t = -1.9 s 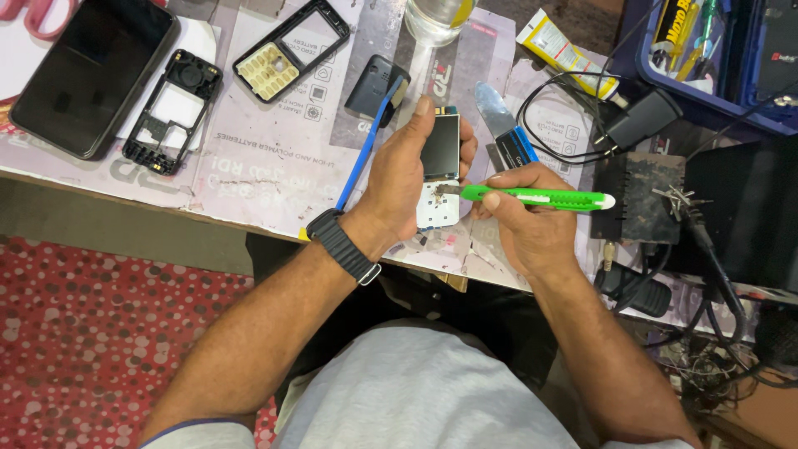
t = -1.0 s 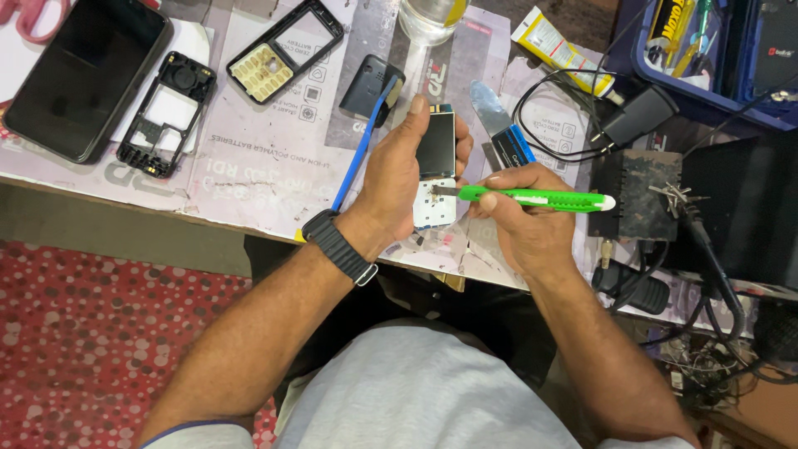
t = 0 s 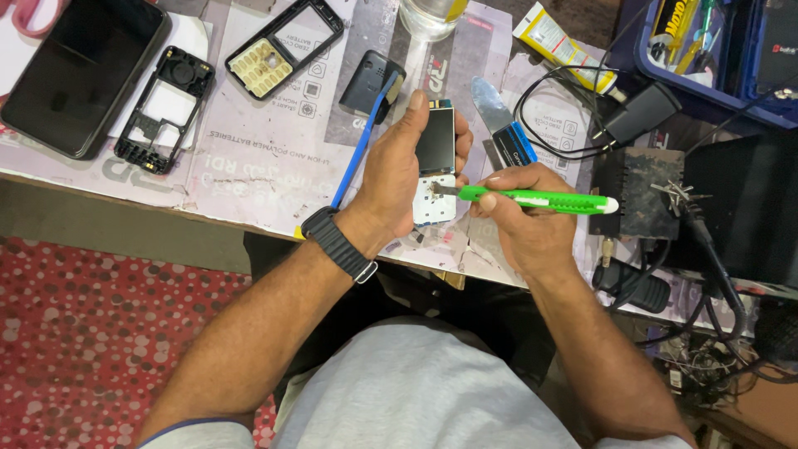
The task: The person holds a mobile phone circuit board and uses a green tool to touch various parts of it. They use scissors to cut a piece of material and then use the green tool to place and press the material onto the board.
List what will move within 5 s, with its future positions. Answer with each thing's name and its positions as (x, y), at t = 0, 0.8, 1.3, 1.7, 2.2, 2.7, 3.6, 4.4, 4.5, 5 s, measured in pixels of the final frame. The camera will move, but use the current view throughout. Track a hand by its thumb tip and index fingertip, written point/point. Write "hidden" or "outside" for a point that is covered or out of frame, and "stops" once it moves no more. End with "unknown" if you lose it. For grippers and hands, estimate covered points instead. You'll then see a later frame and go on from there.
green utility knife: (535, 200) (533, 208) (535, 213) (533, 218) (532, 216) (528, 229) (529, 224) stops

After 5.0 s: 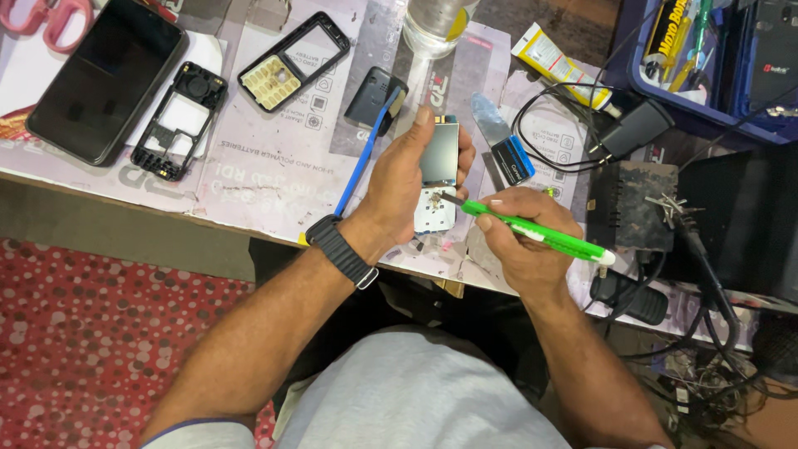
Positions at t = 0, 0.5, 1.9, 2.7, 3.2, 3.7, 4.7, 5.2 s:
green utility knife: (534, 232) (533, 232) (536, 218) (535, 209) (546, 216) (532, 209) (493, 196) (493, 196)
left hand: (419, 109)/(461, 144) (421, 109)/(464, 144) (426, 108)/(467, 142) (426, 110)/(469, 140) (426, 109)/(468, 140) (405, 99)/(460, 129) (403, 97)/(460, 127) (425, 112)/(469, 138)
right hand: (482, 217)/(496, 206) (484, 217)/(497, 208) (486, 210)/(498, 200) (489, 206)/(500, 195) (496, 205)/(509, 194) (507, 248)/(514, 196) (454, 216)/(456, 199) (442, 206)/(445, 198)

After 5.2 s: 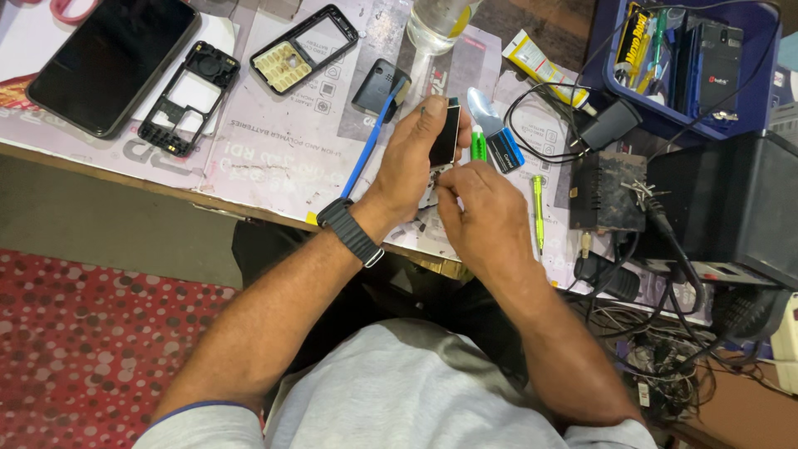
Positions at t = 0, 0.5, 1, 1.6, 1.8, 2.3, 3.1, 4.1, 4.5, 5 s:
phone circuit board with screen: (443, 150) (441, 150) (435, 148) (435, 148) (449, 154) (458, 162) hidden hidden (442, 156) (463, 180)
pink-handled scissors: (61, 6) (61, 6) (61, 6) (61, 6) (61, 6) (61, 6) (61, 6) outside (508, 53) (514, 191)
left hand: (432, 99)/(464, 130) (428, 96)/(463, 130) (423, 90)/(456, 122) (421, 98)/(458, 115) (435, 99)/(468, 120) (450, 111)/(480, 133) (508, 159)/(513, 124) (490, 148)/(483, 127) (460, 120)/(464, 127) (469, 154)/(474, 128)
right hand: (441, 188)/(444, 179) (439, 192)/(445, 181) (517, 179)/(527, 170) (530, 199)/(536, 186) (515, 198)/(519, 181) (515, 194)/(525, 187) (93, 90)/(76, 70) outside (681, 97)/(654, 23) (587, 250)/(584, 227)

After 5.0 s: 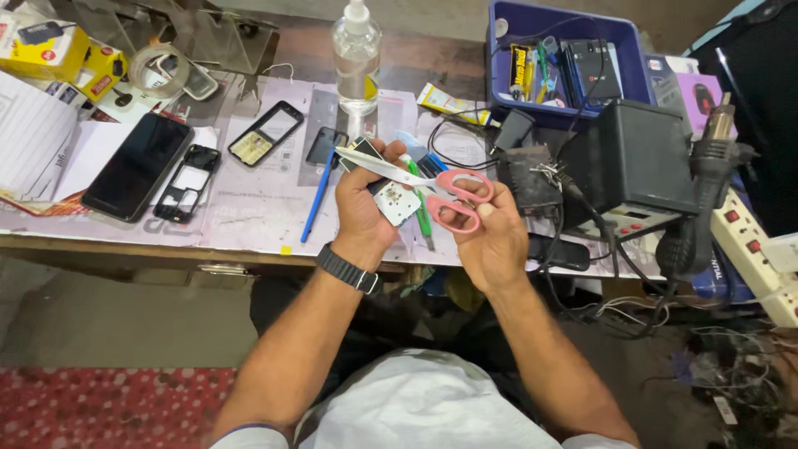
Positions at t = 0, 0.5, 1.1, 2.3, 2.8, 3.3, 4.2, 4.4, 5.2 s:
pink-handled scissors: (424, 183) (421, 200) (462, 226) (443, 230) (443, 229) (441, 229) (433, 229) (431, 226) (425, 224)
left hand: (379, 164)/(379, 146) (393, 153)/(393, 151) (351, 135)/(391, 142) (360, 132)/(399, 144) (362, 132)/(401, 146) stops
right hand: (484, 207)/(479, 193) (470, 219)/(454, 213) (463, 261)/(472, 220) (451, 250)/(453, 219) (450, 249)/(450, 217) (450, 250)/(449, 219) (442, 250)/(445, 215) (440, 248)/(441, 215) (435, 244)/(433, 215)

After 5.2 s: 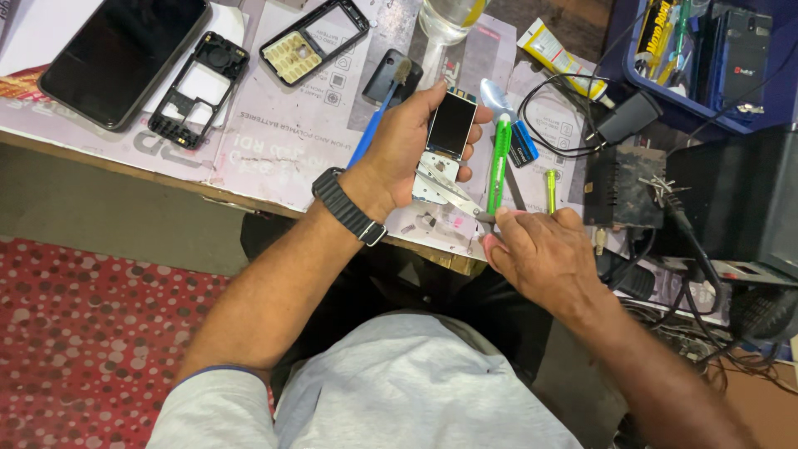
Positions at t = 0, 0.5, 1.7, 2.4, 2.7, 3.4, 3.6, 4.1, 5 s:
phone circuit board with screen: (446, 145) (444, 146) (443, 143) (444, 143) (442, 143) (445, 143) (446, 141) (446, 139) (440, 128)
pink-handled scissors: (481, 215) (481, 213) (524, 220) (494, 224) (499, 225) (496, 223) (499, 222) (513, 230) (547, 137)
left hand: (440, 82)/(488, 116) (440, 83)/(487, 117) (434, 80)/(489, 113) (435, 78)/(489, 108) (433, 77)/(489, 106) (440, 82)/(492, 111) (439, 80)/(493, 111) (438, 76)/(492, 103) (425, 61)/(474, 89)
right hand: (487, 243)/(501, 213) (488, 240)/(501, 211) (525, 258)/(546, 218) (501, 258)/(520, 226) (507, 256)/(525, 228) (503, 253)/(522, 222) (507, 250)/(523, 222) (516, 259)/(536, 228) (540, 160)/(570, 153)

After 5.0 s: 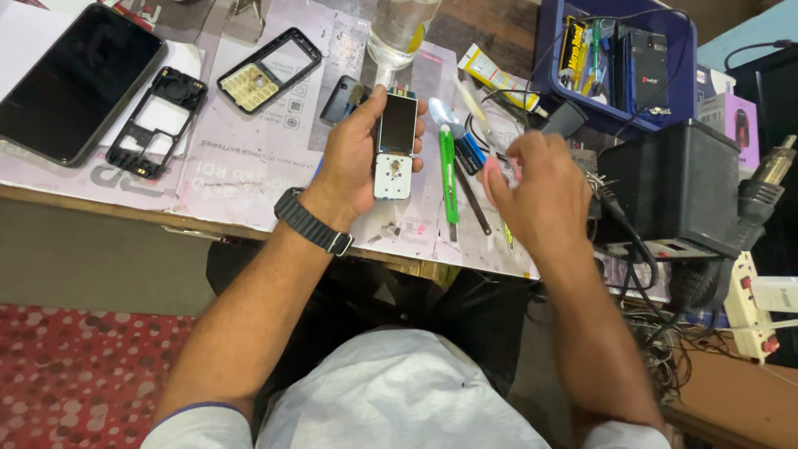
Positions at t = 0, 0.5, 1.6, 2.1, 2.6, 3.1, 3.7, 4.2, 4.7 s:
phone circuit board with screen: (395, 143) (401, 148) (390, 137) (390, 135) (383, 128) (384, 127) (382, 131) (379, 133) (383, 143)
green utility knife: (449, 178) (449, 178) (448, 174) (460, 171) (486, 178) (474, 172) (464, 166) (451, 155) (459, 161)
pink-handled scissors: (491, 147) (486, 117) (490, 123) stops
left hand: (376, 85)/(423, 108) (387, 92)/(430, 111) (360, 79)/(420, 88) (362, 83)/(418, 85) (354, 79)/(406, 77) (353, 82)/(405, 76) (354, 86)/(403, 79) (356, 88)/(396, 86) (360, 96)/(404, 96)
right hand: (487, 168)/(512, 160) (495, 140)/(509, 144) (451, 202)/(460, 168) (458, 203)/(460, 168) (494, 178)/(489, 160) (483, 163)/(466, 144) (472, 177)/(465, 142) (456, 175)/(462, 138) (455, 196)/(462, 141)

